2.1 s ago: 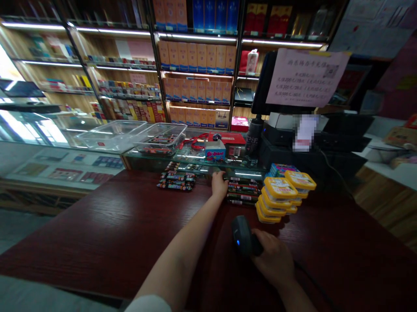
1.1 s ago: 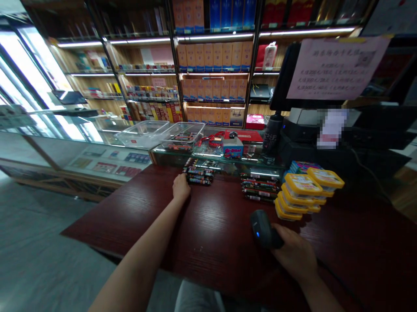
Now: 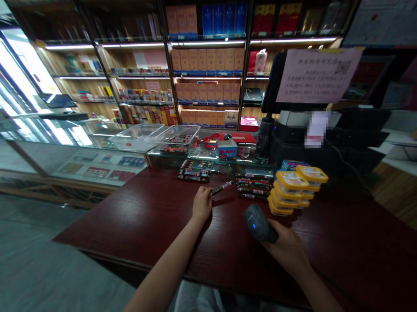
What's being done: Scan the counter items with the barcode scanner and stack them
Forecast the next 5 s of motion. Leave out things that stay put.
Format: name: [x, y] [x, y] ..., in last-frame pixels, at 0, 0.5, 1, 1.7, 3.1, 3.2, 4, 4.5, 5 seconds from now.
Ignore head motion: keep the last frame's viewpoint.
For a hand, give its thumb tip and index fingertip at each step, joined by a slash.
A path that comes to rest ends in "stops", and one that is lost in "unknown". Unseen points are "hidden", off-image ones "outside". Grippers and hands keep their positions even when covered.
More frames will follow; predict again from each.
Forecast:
green and black snack stick: [218, 189] [218, 189] [219, 188] [248, 178] hidden hidden hidden hidden hidden
green and black snack stick: hidden hidden hidden [194, 177] [195, 178] [195, 177] [211, 179] [218, 191] [217, 191]
left hand: [211, 197]/[215, 191] [209, 198]/[214, 192] [210, 197]/[214, 191] [238, 180]/[240, 176] [188, 176]/[191, 170] [186, 176]/[191, 170] [207, 186]/[207, 183] [215, 198]/[215, 191] [214, 198]/[216, 191]
right hand: [263, 235]/[261, 223] [255, 234]/[254, 224] [257, 236]/[257, 225] [269, 233]/[264, 223] [269, 234]/[264, 224] [269, 234]/[264, 224] [269, 234]/[264, 224] [260, 231]/[259, 221] [255, 230]/[253, 218]

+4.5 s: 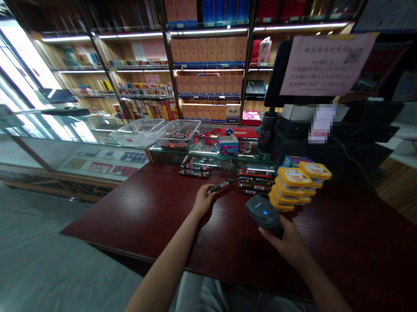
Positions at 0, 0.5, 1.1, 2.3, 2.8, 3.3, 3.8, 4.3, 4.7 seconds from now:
dark gray barcode scanner: [263, 215] [259, 214] [260, 218] [262, 219] [263, 219] [262, 220] [260, 222] [253, 224] [256, 222]
green and black snack stick: [218, 187] [217, 187] [224, 183] [252, 186] hidden hidden hidden hidden hidden
red and black snack stick: hidden hidden [194, 173] [194, 173] [196, 175] [195, 180] [214, 180] stops
left hand: [215, 194]/[216, 187] [215, 193]/[216, 187] [217, 187]/[219, 182] [243, 185]/[234, 169] [190, 178]/[192, 170] [185, 182]/[190, 180] [210, 192]/[212, 184] stops
right hand: [260, 227]/[259, 217] [255, 226]/[253, 214] [271, 228]/[266, 217] [275, 228]/[268, 217] [273, 228]/[268, 218] [272, 227]/[267, 218] [264, 233]/[261, 220] [250, 240]/[248, 226] [262, 235]/[258, 224]

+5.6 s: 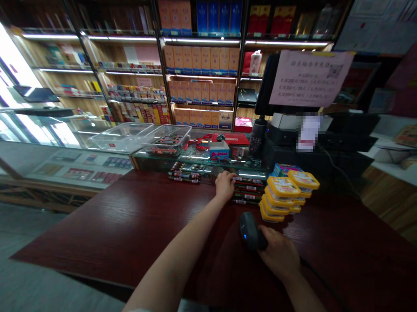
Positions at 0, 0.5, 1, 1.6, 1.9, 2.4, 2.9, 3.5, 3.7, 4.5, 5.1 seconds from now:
dark gray barcode scanner: [251, 231] [251, 232] [252, 233] [252, 233] [252, 233] [252, 233] [248, 236] [241, 239] [243, 237] [251, 231] [249, 230]
red and black snack stick: [184, 179] [184, 179] [184, 179] [184, 179] [185, 182] [200, 186] [204, 192] [204, 193] [203, 193] [237, 176] [242, 179]
left hand: [233, 181]/[237, 177] [230, 179]/[229, 174] unknown
right hand: [264, 242]/[257, 230] [265, 243]/[257, 231] [265, 242]/[257, 231] [264, 242]/[258, 232] [265, 242]/[258, 231] [264, 242]/[258, 231] [246, 252]/[244, 238] [236, 255]/[235, 241] [247, 251]/[244, 240] [264, 241]/[256, 230] [262, 240]/[255, 231]

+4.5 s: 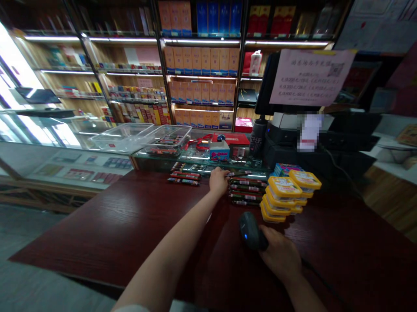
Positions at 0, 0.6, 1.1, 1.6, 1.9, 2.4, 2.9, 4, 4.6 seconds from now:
dark gray barcode scanner: [251, 231] [250, 231] [250, 232] [251, 234] [251, 234] [251, 234] [243, 237] [238, 244] [244, 236]
green and black snack stick: [183, 182] [183, 182] [183, 182] [183, 182] [183, 186] [198, 186] [207, 195] [206, 194] [208, 191]
right hand: [265, 241]/[257, 230] [263, 241]/[256, 231] [264, 241]/[256, 230] [264, 242]/[256, 232] [263, 241]/[257, 232] [265, 243]/[257, 232] [241, 253]/[239, 238] [236, 262]/[232, 246] [256, 248]/[249, 235]

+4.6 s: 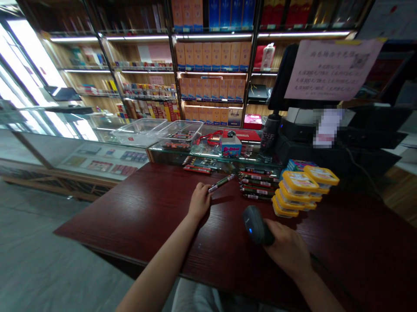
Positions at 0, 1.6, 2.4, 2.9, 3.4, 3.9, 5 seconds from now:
green and black snack stick: [222, 182] [257, 173] hidden hidden hidden hidden hidden
dark wrapped snack stick: hidden [199, 168] [198, 172] [218, 179] [219, 186] [219, 185] [257, 168]
left hand: [211, 193]/[213, 188] [237, 170]/[242, 173] [192, 173]/[195, 171] [211, 186]/[213, 183] [214, 194]/[214, 190] [214, 193]/[214, 190] [250, 170]/[254, 168]
right hand: [268, 238]/[261, 226] [273, 234]/[265, 223] [273, 233]/[265, 223] [274, 233]/[266, 222] [255, 235]/[254, 225] [253, 232]/[252, 223] [272, 234]/[264, 222]

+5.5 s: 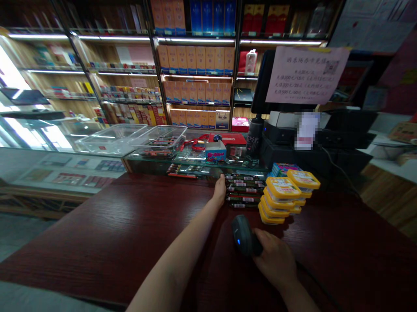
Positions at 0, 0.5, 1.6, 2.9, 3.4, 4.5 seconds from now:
dark wrapped snack stick: [182, 175] [182, 175] [190, 179] [208, 197] [208, 195] [245, 179]
left hand: [223, 173]/[231, 177] [215, 180]/[218, 179] [185, 186]/[185, 185] [204, 206]/[204, 202] [204, 203]/[206, 197] [240, 191]/[236, 175]
right hand: [259, 247]/[251, 235] [261, 248]/[252, 236] [259, 246]/[252, 235] [243, 252]/[242, 235] [262, 251]/[255, 239] [264, 248]/[257, 235]

